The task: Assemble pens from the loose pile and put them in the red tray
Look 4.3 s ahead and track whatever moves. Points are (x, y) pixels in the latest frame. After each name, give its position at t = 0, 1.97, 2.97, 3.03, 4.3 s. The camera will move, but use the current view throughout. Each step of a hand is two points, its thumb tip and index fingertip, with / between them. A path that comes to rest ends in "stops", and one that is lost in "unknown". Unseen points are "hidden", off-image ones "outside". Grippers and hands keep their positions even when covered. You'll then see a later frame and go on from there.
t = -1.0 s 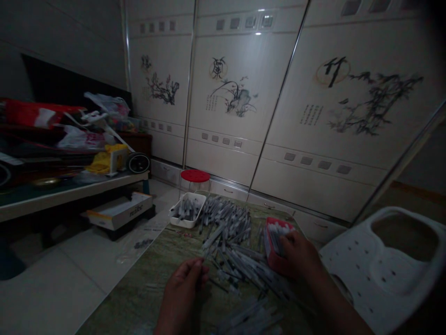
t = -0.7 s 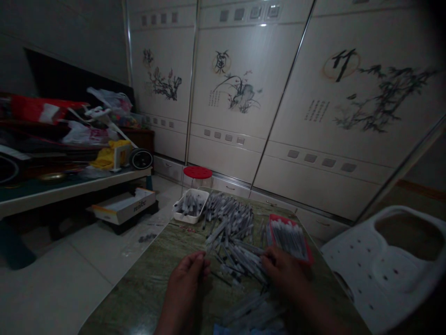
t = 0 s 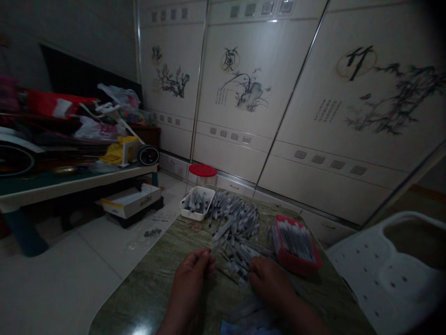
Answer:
clear pen barrel: hidden (260, 289) (235, 270) (234, 269) (252, 284)
right hand: (255, 275)/(253, 276) (286, 288)/(279, 286) (289, 304)/(281, 305) (288, 304)/(281, 305) (289, 284)/(280, 277)

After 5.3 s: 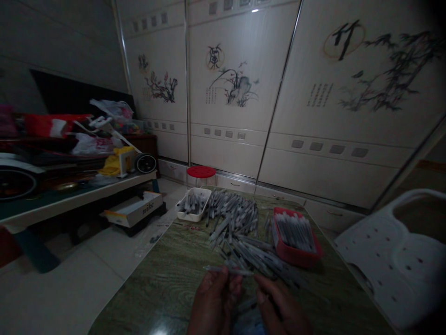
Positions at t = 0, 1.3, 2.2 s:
clear pen barrel: (229, 271) (198, 259) (216, 266)
left hand: (228, 270)/(228, 274) (199, 260)/(197, 260) (217, 265)/(216, 269)

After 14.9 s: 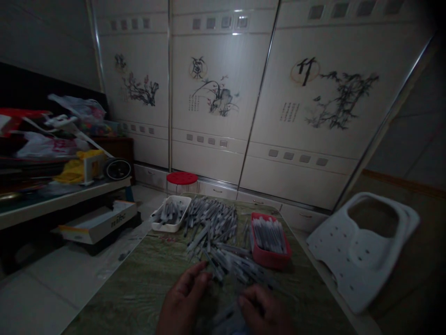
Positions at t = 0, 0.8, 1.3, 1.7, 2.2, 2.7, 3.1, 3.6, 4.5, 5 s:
left hand: (207, 273)/(206, 265) (177, 265)/(179, 264) (170, 265)/(172, 265) (169, 267)/(172, 266) (168, 267)/(171, 267) (171, 267)/(174, 267) (173, 267)/(176, 268) (174, 268)/(176, 267) (174, 269)/(175, 264) (171, 267)/(173, 263)

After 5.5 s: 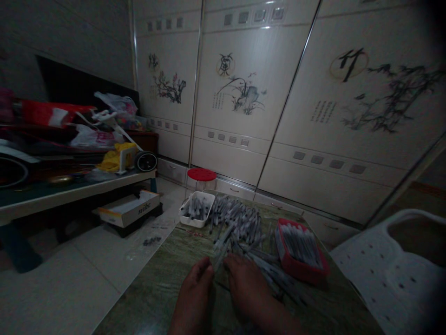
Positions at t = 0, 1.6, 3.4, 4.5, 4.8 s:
clear pen barrel: hidden hidden (221, 261) (203, 269) (203, 269)
left hand: (213, 266)/(210, 259) (244, 297)/(244, 290) (231, 272)/(227, 275) (210, 267)/(207, 266) (208, 266)/(207, 267)
right hand: (234, 275)/(222, 261) (299, 319)/(291, 321) (286, 302)/(279, 305) (255, 297)/(251, 298) (259, 301)/(253, 302)

